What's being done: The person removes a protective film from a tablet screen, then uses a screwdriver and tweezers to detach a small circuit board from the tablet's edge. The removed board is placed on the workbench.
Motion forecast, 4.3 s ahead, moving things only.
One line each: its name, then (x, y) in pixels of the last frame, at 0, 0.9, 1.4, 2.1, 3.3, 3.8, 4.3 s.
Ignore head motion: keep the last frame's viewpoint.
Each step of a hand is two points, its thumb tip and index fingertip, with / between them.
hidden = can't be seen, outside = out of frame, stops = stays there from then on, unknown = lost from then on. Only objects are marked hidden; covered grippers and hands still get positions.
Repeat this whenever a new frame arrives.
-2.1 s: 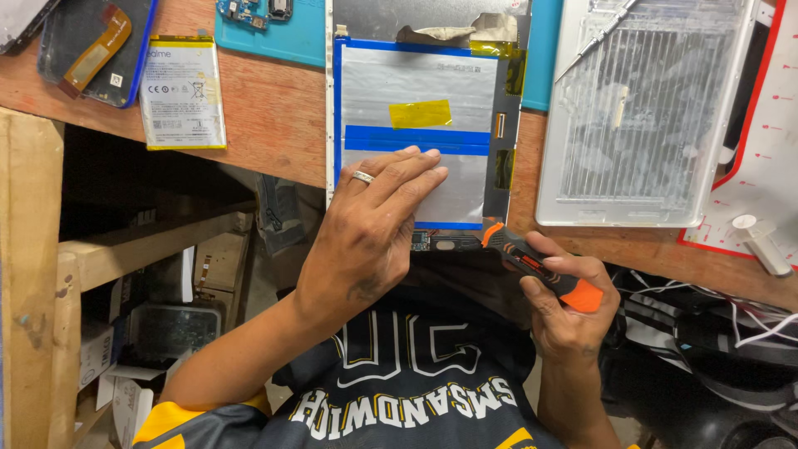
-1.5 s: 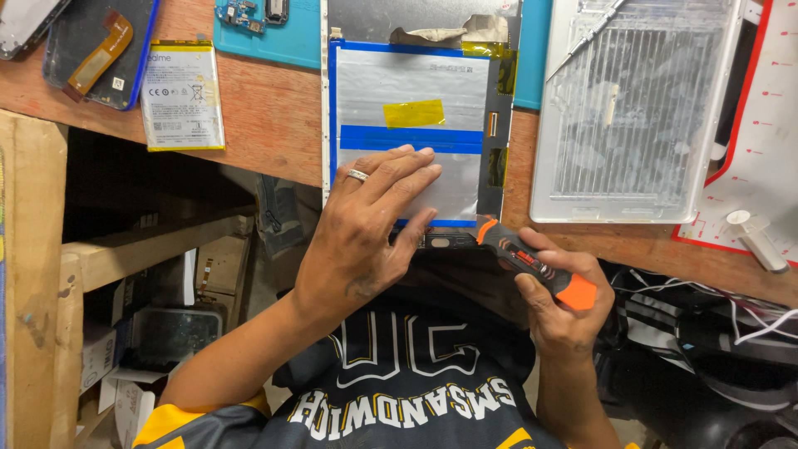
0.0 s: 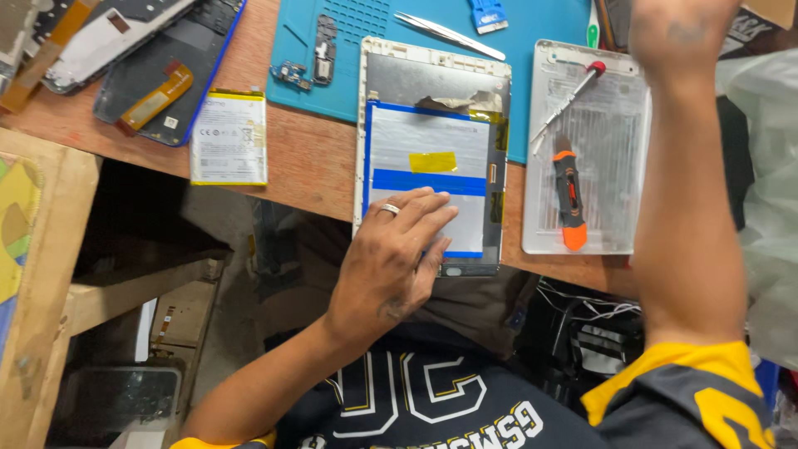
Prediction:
needle-tip squeeze bottle: hidden hidden (571, 315) (552, 310) (627, 215) hidden hidden
left hand: (443, 242)/(452, 210) (445, 264)/(451, 226) (408, 243)/(431, 222) (402, 242)/(426, 221) (463, 246)/(460, 205) (414, 246)/(387, 185) (441, 275)/(401, 175)

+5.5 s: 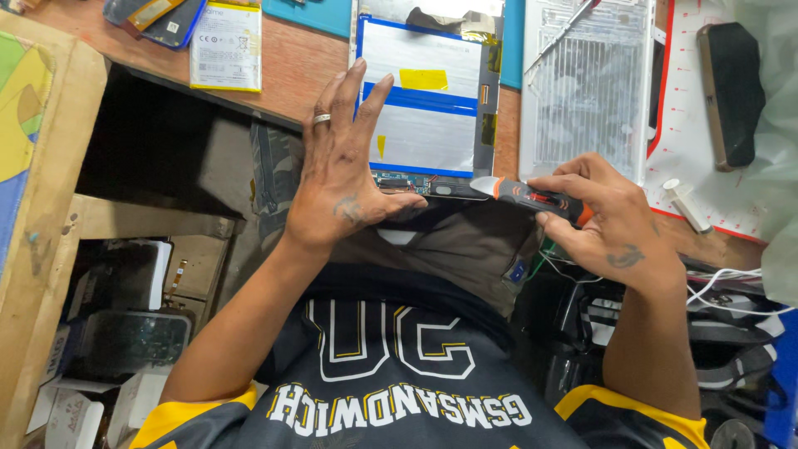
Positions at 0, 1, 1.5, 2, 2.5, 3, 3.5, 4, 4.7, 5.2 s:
orange and black pry tool: (534, 198) (511, 190) (509, 194) (510, 195) (510, 193) (512, 193) (502, 197) (503, 190) (494, 200) (487, 199)
left hand: (424, 215)/(388, 77) (445, 204)/(383, 70) stops
right hand: (542, 218)/(533, 180) (500, 199)/(510, 174) (500, 204)/(510, 183) (498, 201)/(514, 178) (493, 201)/(510, 171) (493, 201)/(511, 169) (487, 204)/(504, 173) (493, 199)/(506, 172) (485, 213)/(501, 184) (479, 208)/(494, 183)

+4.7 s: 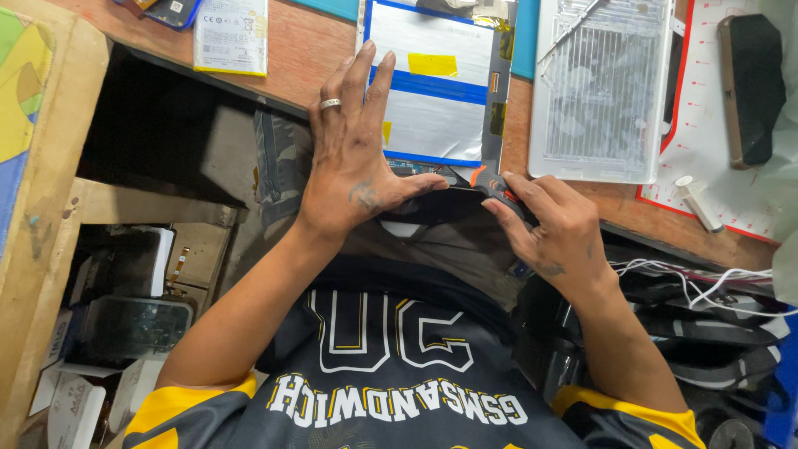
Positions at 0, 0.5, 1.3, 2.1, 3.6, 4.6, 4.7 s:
orange and black pry tool: (501, 191) (494, 190) (500, 194) (495, 194) (609, 110) stops
left hand: (451, 197)/(386, 58) (451, 197)/(386, 57) (449, 197)/(385, 57) (454, 196)/(386, 55) (548, 66)/(561, 30) (485, 172)/(461, 93) (484, 170)/(460, 92)
right hand: (491, 205)/(508, 176) (485, 200)/(500, 175) (486, 201)/(501, 173) (481, 199)/(502, 168) (347, 310)/(318, 292) unknown

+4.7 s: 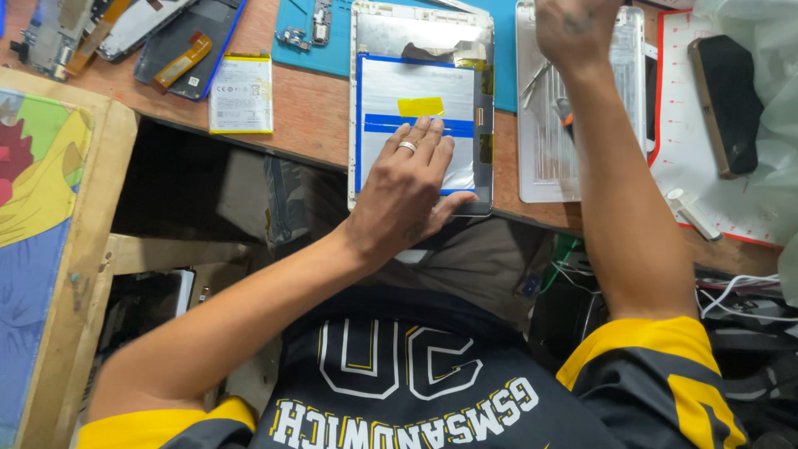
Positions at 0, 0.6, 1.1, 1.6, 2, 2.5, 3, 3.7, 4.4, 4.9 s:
needle-tip squeeze bottle: hidden (560, 163) (552, 165) (540, 163) (533, 175) (532, 183) (535, 188) (552, 190) hidden hidden
left hand: (474, 199)/(445, 135) (474, 189)/(449, 151) (472, 183)/(448, 151) (470, 185)/(451, 146) (471, 196)/(450, 142) (470, 185)/(453, 147) (469, 181)/(452, 148) (458, 193)/(450, 161) (448, 173)/(449, 173) (459, 183)/(447, 174)
right hand: outside (561, 177)/(567, 141) (567, 164)/(562, 147) (553, 162)/(546, 145) (548, 176)/(538, 152) (545, 198)/(537, 164) (549, 205)/(539, 169) (563, 204)/(557, 167) unknown

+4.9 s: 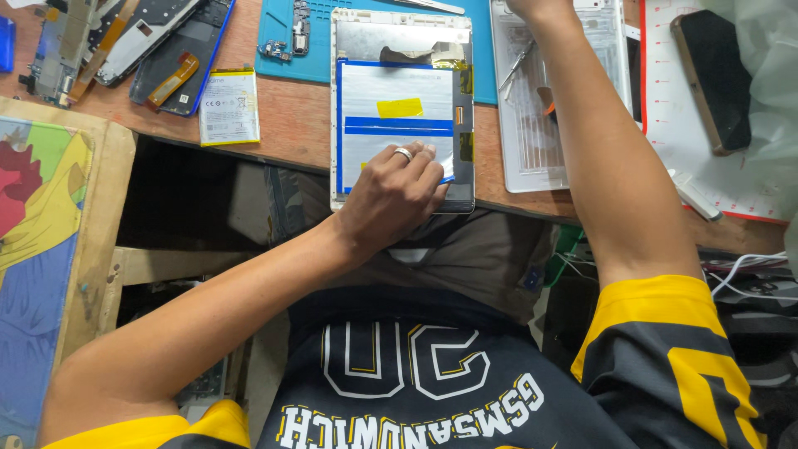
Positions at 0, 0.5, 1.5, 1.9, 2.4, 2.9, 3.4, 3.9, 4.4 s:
left hand: (444, 182)/(430, 175) (441, 196)/(433, 155) (440, 177)/(438, 164) (436, 177)/(429, 171) (433, 182)/(423, 184) (446, 165)/(427, 164) (414, 206)/(394, 162) (409, 222)/(349, 125) (411, 223)/(334, 117)

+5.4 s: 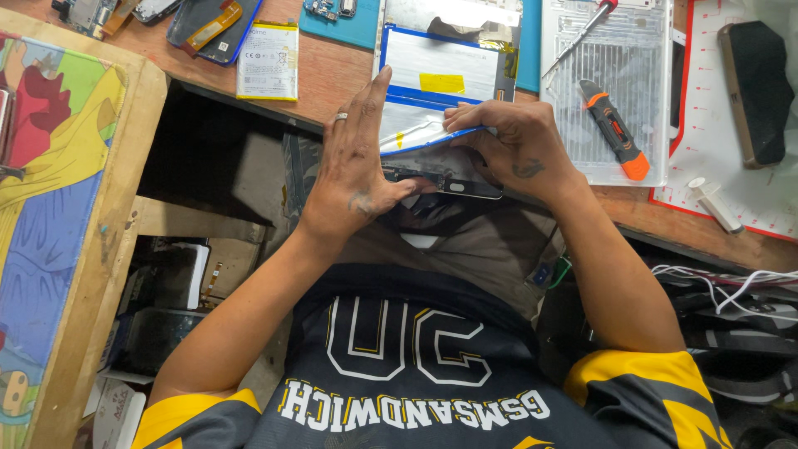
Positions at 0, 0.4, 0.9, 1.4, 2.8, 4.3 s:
silver battery with blue edges: (438, 100) (436, 99) (433, 101) (432, 101) (434, 102) (448, 74)
left hand: (438, 201)/(381, 72) (437, 199)/(378, 70) (406, 180)/(368, 64) (405, 177)/(365, 65) (390, 172)/(363, 61) (414, 155)/(363, 60)
right hand: (462, 134)/(452, 126) (455, 133)/(449, 122) (422, 152)/(417, 125) (419, 143)/(421, 135) (448, 151)/(453, 121) (481, 102)/(487, 101)

